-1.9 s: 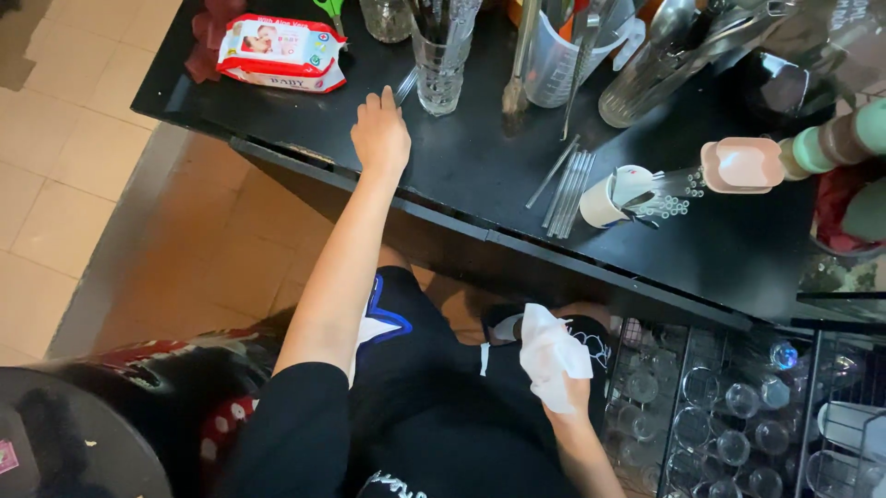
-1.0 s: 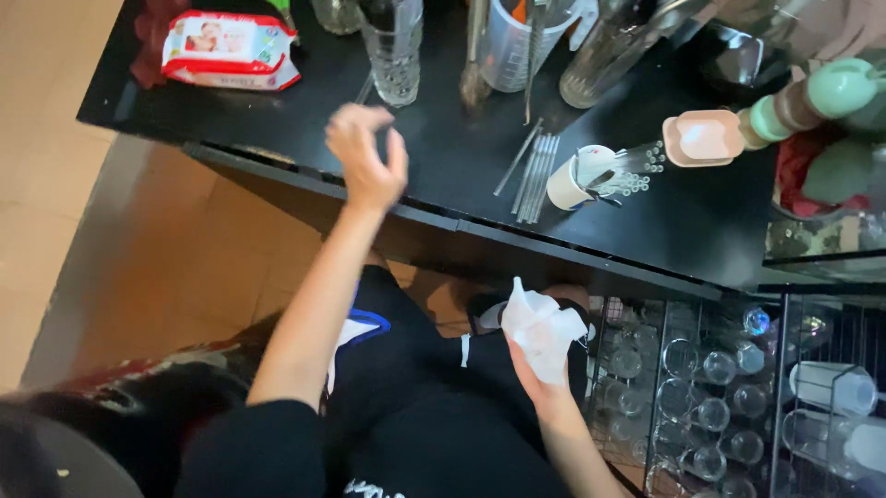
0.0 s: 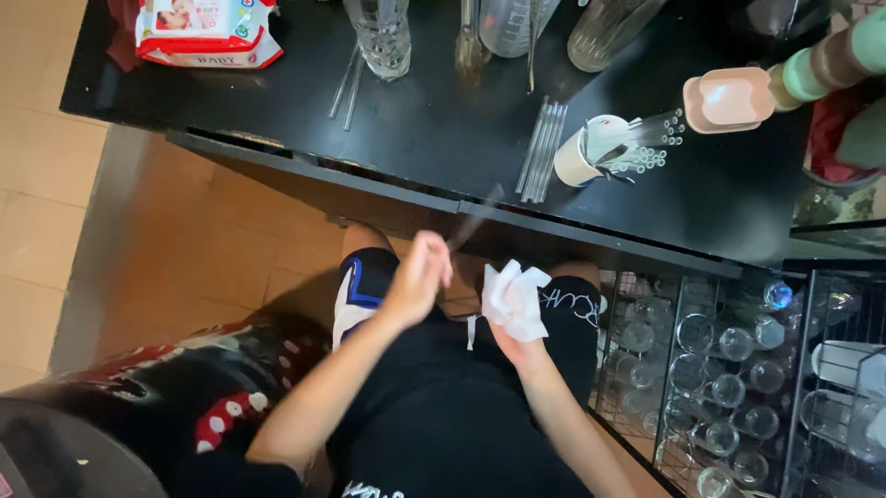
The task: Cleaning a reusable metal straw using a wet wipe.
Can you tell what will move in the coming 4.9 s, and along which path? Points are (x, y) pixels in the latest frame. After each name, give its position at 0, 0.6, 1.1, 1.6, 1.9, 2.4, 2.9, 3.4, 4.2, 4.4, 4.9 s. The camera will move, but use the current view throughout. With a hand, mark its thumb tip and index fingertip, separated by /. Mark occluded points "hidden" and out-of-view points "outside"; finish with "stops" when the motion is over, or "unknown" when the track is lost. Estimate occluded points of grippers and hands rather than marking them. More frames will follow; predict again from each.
white wet wipe: (514, 299) (529, 286) (497, 283) (499, 287) (529, 285) (501, 280) (526, 280) (520, 281) (511, 280) (496, 289) (506, 281)
thin shiny straw: (471, 225) (502, 290) (495, 283) (495, 286) (496, 290) (492, 283) (493, 285) (490, 283) (491, 283) stops
left hand: (442, 254)/(443, 256) (472, 308)/(475, 314) (463, 300)/(473, 303) (468, 300)/(476, 305) (469, 311)/(468, 305) (464, 296)/(465, 292) (467, 300)/(467, 295) (466, 296)/(467, 290) stops
right hand: (512, 290)/(505, 283) (526, 277)/(527, 263) (495, 283)/(489, 278) (498, 285)/(495, 271) (537, 277)/(532, 266) (497, 285)/(494, 277) (533, 271)/(529, 261) (526, 271)/(518, 265) (517, 273)/(510, 265) (492, 287)/(486, 280) (509, 279)/(505, 269)

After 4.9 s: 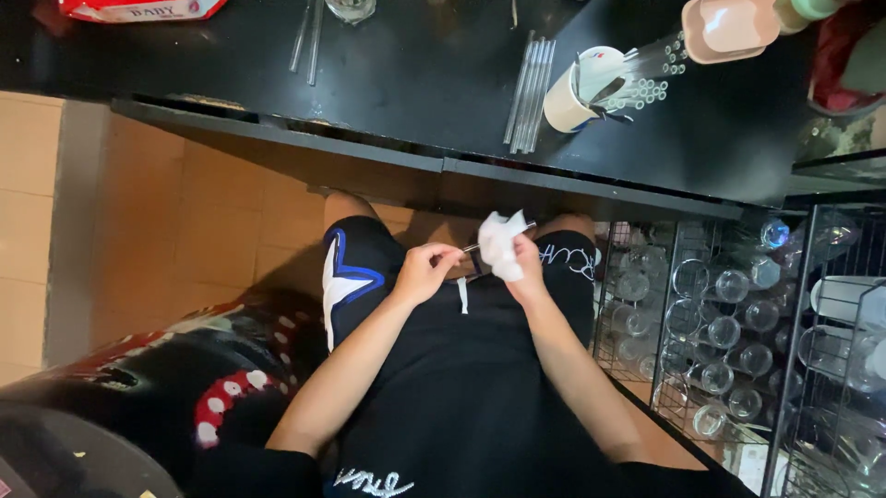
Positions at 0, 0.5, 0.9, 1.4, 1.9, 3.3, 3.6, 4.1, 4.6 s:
white wet wipe: (501, 242) (527, 234) (501, 242) (524, 235) (523, 234) (501, 243) (504, 243) (495, 253) (485, 273)
thin shiny straw: (491, 241) (488, 240) (487, 245) (489, 240) (490, 241) (488, 247) (492, 252) (503, 267) (486, 273)
left hand: (457, 254)/(459, 254) (457, 252)/(459, 249) (461, 262)/(462, 251) (455, 256)/(458, 247) (456, 260)/(459, 249) (460, 263)/(459, 257) (465, 275)/(463, 270) stops
right hand: (504, 239)/(500, 229) (529, 229)/(522, 217) (503, 238)/(496, 226) (522, 228)/(521, 215) (516, 231)/(516, 218) (492, 239)/(491, 226) (505, 238)/(502, 230) (500, 268)/(491, 253) (493, 281)/(471, 263)

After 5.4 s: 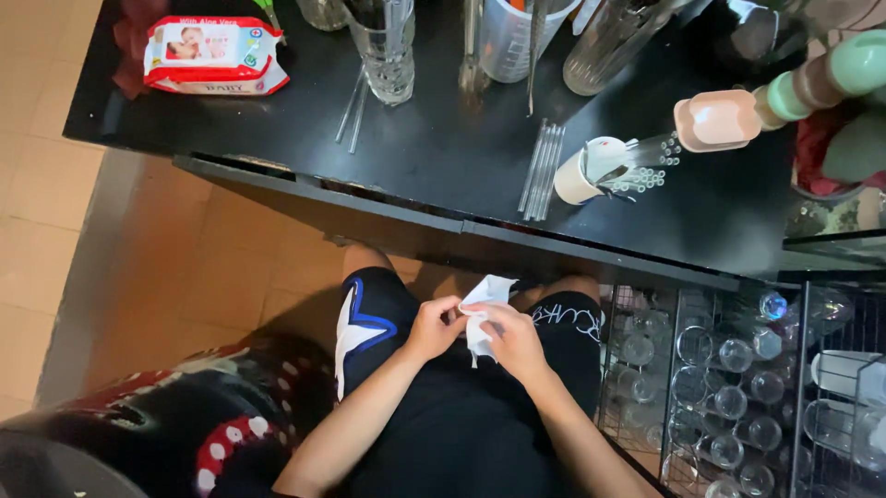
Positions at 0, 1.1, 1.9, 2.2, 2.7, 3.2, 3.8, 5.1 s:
white wet wipe: (483, 311) (489, 304) (481, 301) (508, 301) (486, 300) (521, 295) (547, 303) (510, 318)
thin shiny straw: (486, 315) (496, 306) (494, 303) (497, 304) (492, 304) (501, 300) (503, 306) (534, 285)
left hand: (470, 316)/(465, 312) (472, 311)/(471, 305) (468, 307)/(471, 301) (469, 307)/(473, 299) (469, 307)/(471, 300) (468, 302)/(477, 294) (463, 311)/(467, 303) (482, 333)/(476, 319)
right hand: (484, 326)/(469, 307) (490, 320)/(478, 299) (484, 314)/(477, 294) (507, 316)/(500, 294) (490, 311)/(479, 294) (507, 308)/(507, 288) (533, 315)/(538, 295) (504, 313)/(506, 304)

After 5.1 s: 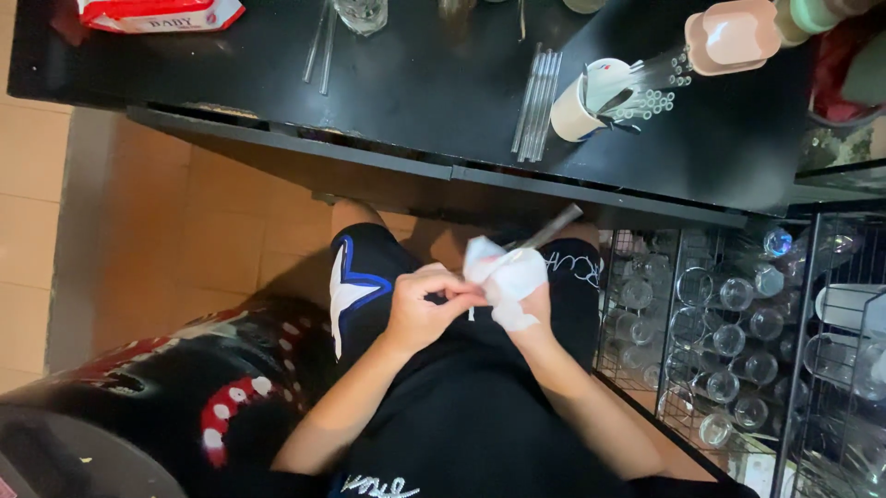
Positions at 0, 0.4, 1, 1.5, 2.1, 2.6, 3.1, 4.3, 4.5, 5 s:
white wet wipe: (507, 279) (470, 301) (454, 319) (470, 322) (462, 305) (463, 305) (476, 298) (504, 280) (521, 268) (536, 264)
thin shiny straw: (532, 245) (459, 274) (437, 289) (430, 282) (452, 287) (459, 291) (444, 277) (422, 236) (473, 223) (506, 265)
left hand: (477, 296)/(471, 282) (436, 253)/(444, 229) (418, 261)/(415, 250) (390, 245)/(390, 233) (429, 268)/(422, 255) (432, 272)/(425, 260) (407, 256)/(398, 246) (364, 234)/(361, 231) (402, 243)/(400, 247) (475, 284)/(479, 274)
right hand: (500, 275)/(503, 265) (470, 304)/(458, 286) (456, 317)/(437, 311) (458, 319)/(446, 318) (452, 306)/(434, 299) (456, 308)/(435, 301) (477, 302)/(460, 299) (507, 276)/(493, 274) (527, 262)/(513, 233) (520, 261)/(520, 244)

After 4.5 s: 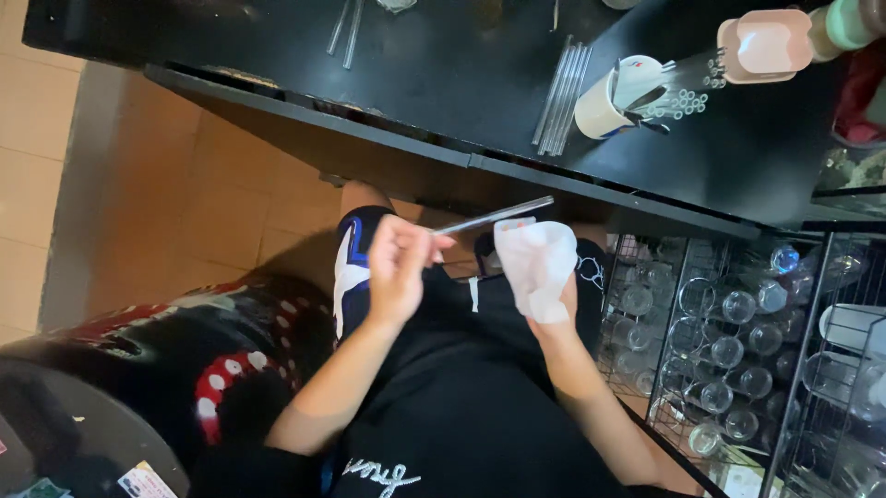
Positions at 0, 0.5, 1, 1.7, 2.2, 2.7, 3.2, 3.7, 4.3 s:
white wet wipe: (536, 266) (549, 263) (508, 272) (524, 256) (502, 264) (496, 262) (505, 260) (482, 264) (562, 245)
thin shiny straw: (491, 217) (519, 262) (505, 269) (508, 261) (502, 264) (499, 260) (504, 262) (488, 272) (494, 258)
left hand: (420, 232)/(417, 236) (485, 280)/(490, 270) (479, 275)/(480, 269) (480, 271)/(482, 266) (476, 268)/(479, 264) (473, 263)/(475, 256) (476, 266)/(476, 260) (470, 273)/(475, 264) (455, 276)/(453, 273)
right hand: (543, 260)/(530, 231) (534, 259)/(534, 243) (498, 272)/(487, 255) (513, 267)/(508, 235) (503, 268)/(490, 245) (491, 268)/(487, 247) (505, 274)/(496, 253) (478, 275)/(468, 261) (559, 232)/(560, 227)

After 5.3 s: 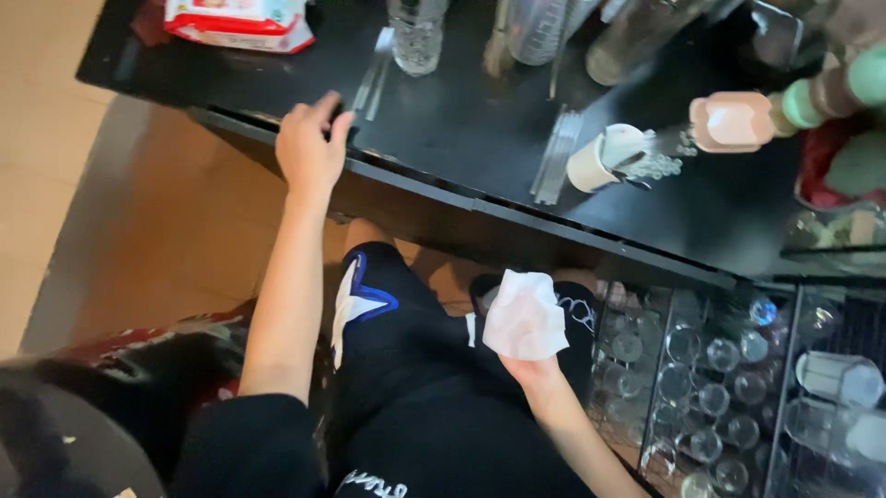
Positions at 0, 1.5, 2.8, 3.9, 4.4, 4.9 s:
white wet wipe: (525, 315) (546, 326) (496, 297) (490, 306) (488, 307) (498, 303)
thin shiny straw: (548, 149) (540, 139) (500, 298) stops
left hand: (350, 117)/(336, 97) (513, 173)/(506, 167) (479, 305)/(478, 298) (476, 304)/(475, 297) (475, 307)/(479, 302) (477, 308)/(481, 301)
right hand: (494, 302)/(498, 298) (555, 307)/(541, 300) (501, 298)/(494, 287) (491, 299)/(483, 284) (491, 313)/(483, 294) (498, 315)/(486, 297)

